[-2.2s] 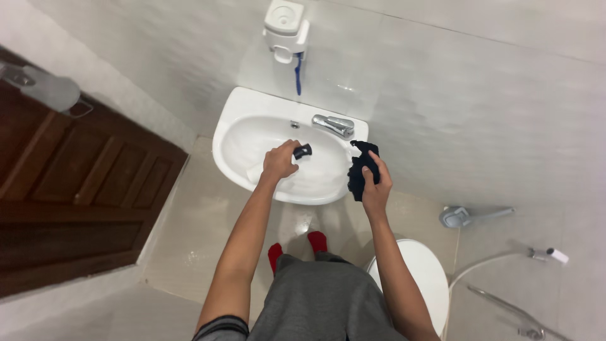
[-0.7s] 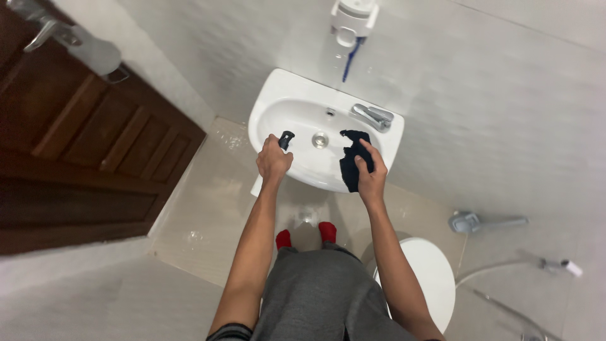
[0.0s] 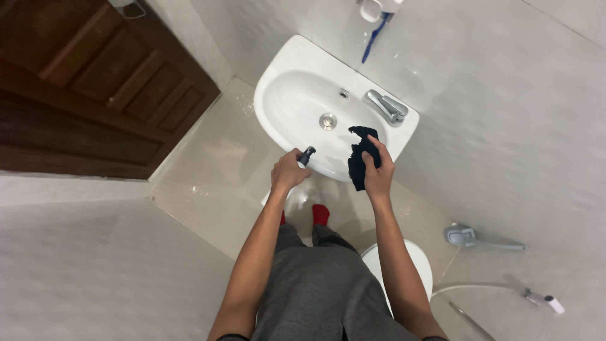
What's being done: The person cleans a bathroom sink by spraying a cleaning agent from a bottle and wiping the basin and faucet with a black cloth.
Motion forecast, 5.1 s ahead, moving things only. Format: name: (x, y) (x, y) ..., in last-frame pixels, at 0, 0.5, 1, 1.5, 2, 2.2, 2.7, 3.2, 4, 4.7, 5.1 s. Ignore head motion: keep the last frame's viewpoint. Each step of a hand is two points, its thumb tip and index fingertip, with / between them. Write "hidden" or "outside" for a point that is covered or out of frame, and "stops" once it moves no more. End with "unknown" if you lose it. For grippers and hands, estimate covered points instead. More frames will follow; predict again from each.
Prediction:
white spray bottle with black trigger: (284, 180) (323, 193) (317, 166) (292, 154) (278, 135) (270, 117) (253, 70) (246, 55) (251, 55) (267, 61) (251, 55)
black cloth: (363, 156) (392, 183) (384, 198) (358, 184) (353, 153) (351, 136) (325, 92) (310, 67) (352, 96) (319, 75) (291, 66)
left hand: (309, 175)/(302, 159) (343, 191)/(338, 177) (337, 161)/(332, 145) (309, 146)/(305, 133) (298, 128)/(299, 110) (290, 109)/(291, 91) (271, 65)/(275, 46) (265, 52)/(271, 31) (267, 51)/(273, 33) (282, 57)/(289, 39) (265, 48)/(270, 29)
right hand: (365, 153)/(369, 136) (397, 180)/(405, 166) (390, 196)/(400, 182) (362, 181)/(371, 167) (357, 149)/(365, 135) (354, 135)/(366, 121) (326, 101)/(334, 86) (296, 79)/(303, 63) (338, 93)/(348, 79) (327, 73)/(333, 69) (305, 60)/(307, 61)

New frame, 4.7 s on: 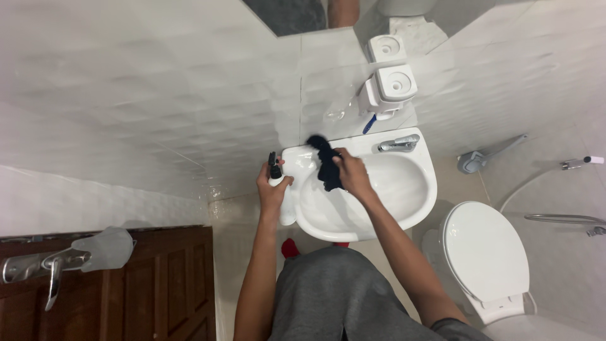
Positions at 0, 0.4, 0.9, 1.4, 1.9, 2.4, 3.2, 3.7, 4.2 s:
white spray bottle with black trigger: (281, 191) (268, 199) (256, 211) (264, 210) (260, 212) (263, 210) (262, 190) (259, 192) (269, 175)
black cloth: (327, 164) (300, 177) (300, 169) (296, 173) (299, 172) (302, 167) (342, 152) (316, 159) (313, 166)
left hand: (291, 178)/(281, 160) (274, 185)/(262, 167) (263, 195)/(248, 180) (271, 195)/(255, 177) (267, 197)/(252, 180) (271, 195)/(257, 178) (274, 179)/(256, 160) (270, 183)/(254, 166) (280, 165)/(263, 148)
right hand: (333, 159)/(333, 151) (310, 165)/(307, 162) (304, 177)/(306, 160) (303, 178)/(300, 166) (316, 149)/(317, 152) (286, 185)/(283, 163) (319, 162)/(323, 143) (301, 169)/(301, 151) (295, 176)/(291, 157)

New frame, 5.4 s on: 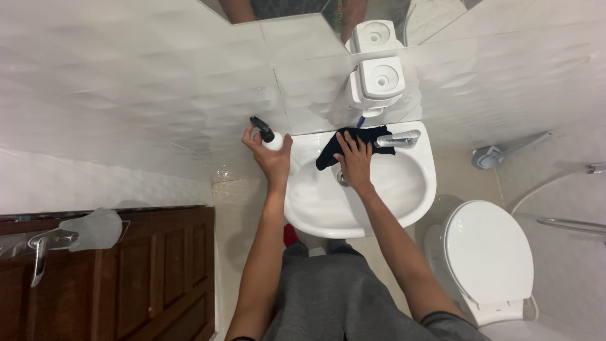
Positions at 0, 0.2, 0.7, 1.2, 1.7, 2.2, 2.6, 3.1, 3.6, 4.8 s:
black cloth: (354, 145) (354, 145) (354, 146) (353, 144) (355, 144) (320, 165) (290, 188) (294, 176) (291, 195) (299, 215)
left hand: (289, 135)/(254, 125) (290, 132)/(257, 127) (302, 128)/(267, 127) (307, 148)/(261, 151) (322, 162)/(321, 152) (301, 171)/(298, 168) (263, 176)/(251, 171) (296, 176)/(270, 168) (294, 204)/(268, 202) (304, 220)/(285, 223)
right hand: (334, 154)/(338, 134) (335, 154)/(339, 135) (334, 154)/(338, 135) (333, 155)/(338, 135) (335, 154)/(337, 134) (319, 172)/(318, 154) (287, 199)/(295, 185) (313, 198)/(310, 189) (331, 204)/(326, 197) (332, 194)/(326, 191)

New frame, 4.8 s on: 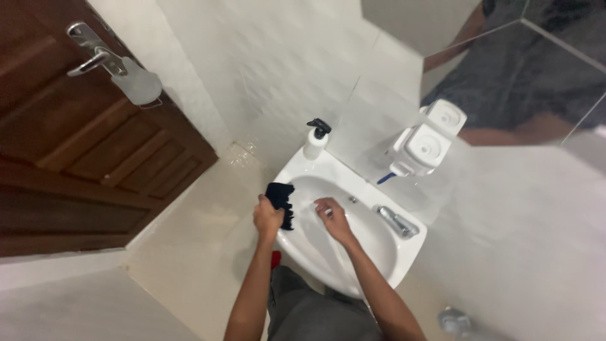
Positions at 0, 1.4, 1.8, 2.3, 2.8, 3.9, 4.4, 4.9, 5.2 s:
black cloth: (280, 203) (299, 238) (291, 216) (301, 192) (293, 206) (303, 190) (288, 221) (307, 250) (290, 225)
left hand: (280, 209)/(265, 198) (305, 239)/(283, 241) (291, 220)/(268, 213) (298, 200)/(286, 168) (296, 217)/(280, 214) (297, 200)/(288, 172) (291, 229)/(272, 220) (315, 251)/(292, 248) (291, 230)/(271, 223)
right hand: (318, 208)/(316, 203) (320, 220)/(316, 206) (326, 213)/(323, 200) (325, 208)/(325, 196) (317, 210)/(314, 203) (322, 213)/(318, 212) (318, 218)/(314, 218) (320, 226)/(317, 226) (322, 218)/(319, 218)

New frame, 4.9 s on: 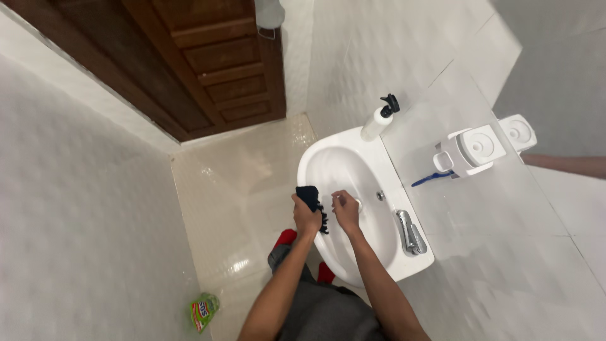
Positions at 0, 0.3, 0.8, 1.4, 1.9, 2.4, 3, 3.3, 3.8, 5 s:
black cloth: (312, 205) (313, 178) (346, 157) (315, 177) (307, 192) (313, 169) (318, 184) (321, 229) (323, 236) (380, 258)
left hand: (317, 210)/(301, 195) (310, 182)/(299, 166) (337, 164)/(339, 136) (314, 188)/(302, 169) (299, 179)/(299, 178) (299, 152)/(307, 160) (319, 170)/(322, 167) (324, 189)/(324, 189) (308, 236)/(317, 228) (376, 248)/(368, 257)
right hand: (335, 197)/(332, 196) (341, 191)/(338, 191) (344, 186)/(341, 184) (325, 193)/(324, 186) (312, 191)/(315, 192) (301, 184)/(320, 176) (311, 193)/(319, 192) (317, 246)/(329, 235) (318, 246)/(327, 235) (394, 267)/(389, 266)

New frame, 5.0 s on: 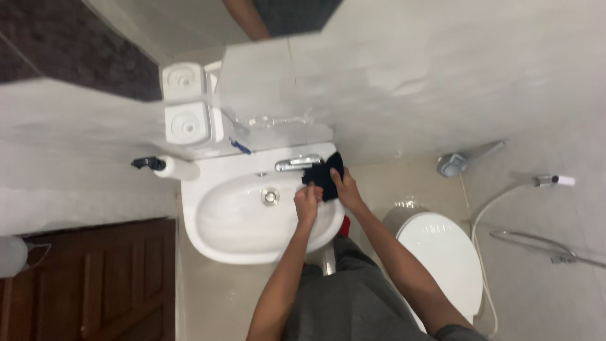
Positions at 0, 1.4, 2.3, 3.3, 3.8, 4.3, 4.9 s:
black cloth: (324, 177) (316, 196) (309, 212) (261, 239) (296, 207) (296, 183) (292, 230)
left hand: (312, 182)/(321, 189) (283, 210)/(282, 221) (295, 216)/(288, 224) (249, 230)/(241, 237) (271, 206)/(263, 215) (288, 204)/(281, 212) (255, 220)/(250, 228)
right hand: (332, 167)/(334, 167) (317, 195)/(339, 187) (307, 215)/(319, 214) (262, 236)/(280, 248) (298, 205)/(323, 203) (292, 196)/(316, 162) (289, 237)/(309, 225)

